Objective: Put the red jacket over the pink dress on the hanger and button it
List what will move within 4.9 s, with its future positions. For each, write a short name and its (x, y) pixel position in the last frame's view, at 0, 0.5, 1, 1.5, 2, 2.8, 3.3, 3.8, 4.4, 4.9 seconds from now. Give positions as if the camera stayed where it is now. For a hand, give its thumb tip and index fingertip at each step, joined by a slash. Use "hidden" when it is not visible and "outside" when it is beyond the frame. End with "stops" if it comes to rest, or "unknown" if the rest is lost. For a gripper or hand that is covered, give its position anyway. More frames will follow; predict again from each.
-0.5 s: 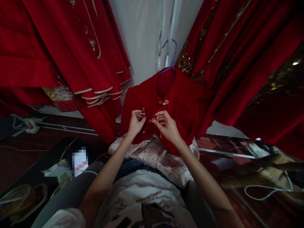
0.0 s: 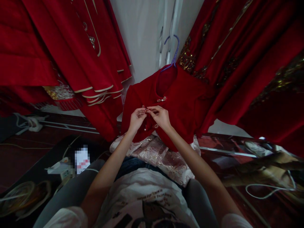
left hand: (147, 115)/(145, 110) (146, 113)/(146, 111) (144, 129)/(145, 127) (149, 134)/(151, 130) (150, 131)/(150, 128) (141, 127)/(141, 124) (151, 132)/(151, 130) (151, 128)/(149, 128) (149, 113)/(149, 112) (165, 104)/(165, 100)
right hand: (150, 111)/(147, 109) (149, 110)/(146, 107) (160, 126)/(159, 123) (154, 134)/(155, 129) (152, 130)/(153, 128) (165, 122)/(165, 121) (153, 132)/(155, 129) (154, 132)/(156, 130) (158, 134)/(161, 132) (167, 141)/(169, 137)

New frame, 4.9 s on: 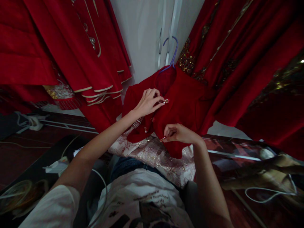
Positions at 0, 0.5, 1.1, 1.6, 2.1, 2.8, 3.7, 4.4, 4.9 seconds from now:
red jacket with flower buttons: (164, 110) (168, 110) (179, 107) (166, 89) (150, 106) (126, 130) stops
pink brocade dress: (154, 154) (154, 154) (154, 154) (154, 154) (160, 136) (160, 135) (162, 142) stops
purple wire hanger: (172, 64) (172, 64) (172, 64) (172, 64) (172, 64) (172, 64) (169, 65) (166, 63) (164, 63)
left hand: (164, 104)/(164, 100) (167, 102)/(167, 103) (146, 91)/(149, 78) (130, 85)/(131, 84) unknown
right hand: (164, 141)/(166, 137) (169, 136)/(167, 134) (158, 98)/(171, 88) (201, 82)/(203, 90) (204, 82)/(203, 93) (207, 86)/(205, 87) (200, 113)/(200, 113) (220, 104)/(218, 101) (228, 106)/(227, 103)

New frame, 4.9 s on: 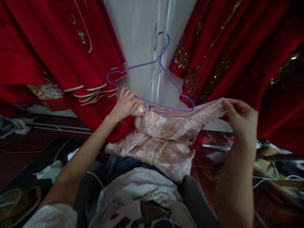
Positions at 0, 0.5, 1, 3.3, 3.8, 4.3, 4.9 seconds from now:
red jacket with flower buttons: (122, 129) (122, 129) (122, 129) hidden hidden (124, 115) (152, 94)
purple wire hanger: (159, 60) (164, 60) (169, 61) (169, 61) (169, 61) (169, 61) (167, 68)
left hand: (142, 103)/(141, 104) (153, 101)/(153, 105) (115, 88)/(116, 98) unknown
right hand: (222, 102)/(221, 99) (193, 82)/(191, 82) (196, 79)/(199, 82) (192, 81)/(197, 85) (192, 81)/(195, 84) (194, 83)/(198, 87) (192, 88)/(196, 93)

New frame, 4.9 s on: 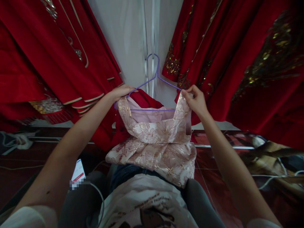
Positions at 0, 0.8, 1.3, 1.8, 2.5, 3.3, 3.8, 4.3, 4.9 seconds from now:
red jacket with flower buttons: (145, 101) (150, 96) (153, 94) (153, 93) (154, 92) (155, 97) (154, 99) (163, 106) (156, 112)
pink brocade dress: (156, 142) (152, 141) (149, 154) stops
left hand: (140, 92)/(138, 94) (152, 82)/(151, 85) (140, 83)/(140, 82) (131, 84)/(130, 85) (121, 84)/(123, 83) (115, 97)/(114, 87) (126, 99)/(126, 100) (152, 117)/(152, 113) (152, 112)/(153, 110)
right hand: (183, 91)/(187, 95) (158, 84)/(160, 92) (171, 87)/(171, 81) (174, 86)/(172, 82) (185, 79)/(183, 77) (208, 90)/(205, 86) (189, 107)/(187, 101) (160, 124)/(161, 115) (158, 119)/(157, 105)

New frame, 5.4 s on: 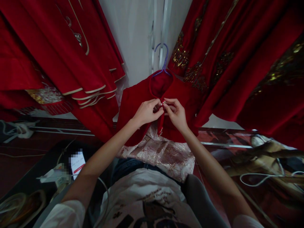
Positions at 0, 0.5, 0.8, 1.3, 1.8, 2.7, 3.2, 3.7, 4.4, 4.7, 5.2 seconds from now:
left hand: (160, 109)/(161, 109) (163, 108)/(161, 110) (163, 109)/(163, 109) (160, 110)/(164, 109) (163, 123)/(166, 118) (143, 120)/(145, 115) (144, 118)/(145, 114) (143, 117)/(144, 114) (142, 135)/(140, 131) (151, 133)/(147, 132) (148, 128)/(146, 126)
right hand: (165, 105)/(165, 101) (165, 106)/(164, 99) (164, 107)/(163, 100) (164, 121)/(167, 100) (175, 124)/(174, 116) (149, 120)/(146, 114) (149, 116)/(149, 112) (148, 114)/(147, 110) (163, 129)/(163, 124) (162, 130)/(162, 124) (164, 133)/(164, 129)

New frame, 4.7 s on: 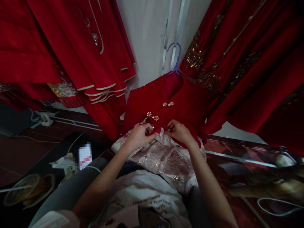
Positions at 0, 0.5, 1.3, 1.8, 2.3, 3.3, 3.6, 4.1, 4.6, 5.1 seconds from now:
left hand: (155, 135)/(151, 134) (153, 129)/(150, 127) (156, 135)/(153, 129) (156, 132)/(155, 129) (155, 133)/(155, 130) (155, 132)/(154, 130) (155, 132)/(155, 131) (157, 132)/(155, 131) (154, 123)/(156, 120) (150, 117)/(152, 117)
right hand: (167, 133)/(168, 127) (170, 136)/(169, 133) (159, 132)/(155, 127) (158, 128)/(155, 127) (159, 129)/(155, 128) (164, 132)/(161, 130) (164, 131)/(161, 128) (160, 131)/(161, 129) (161, 132)/(164, 131) (164, 135)/(166, 133)

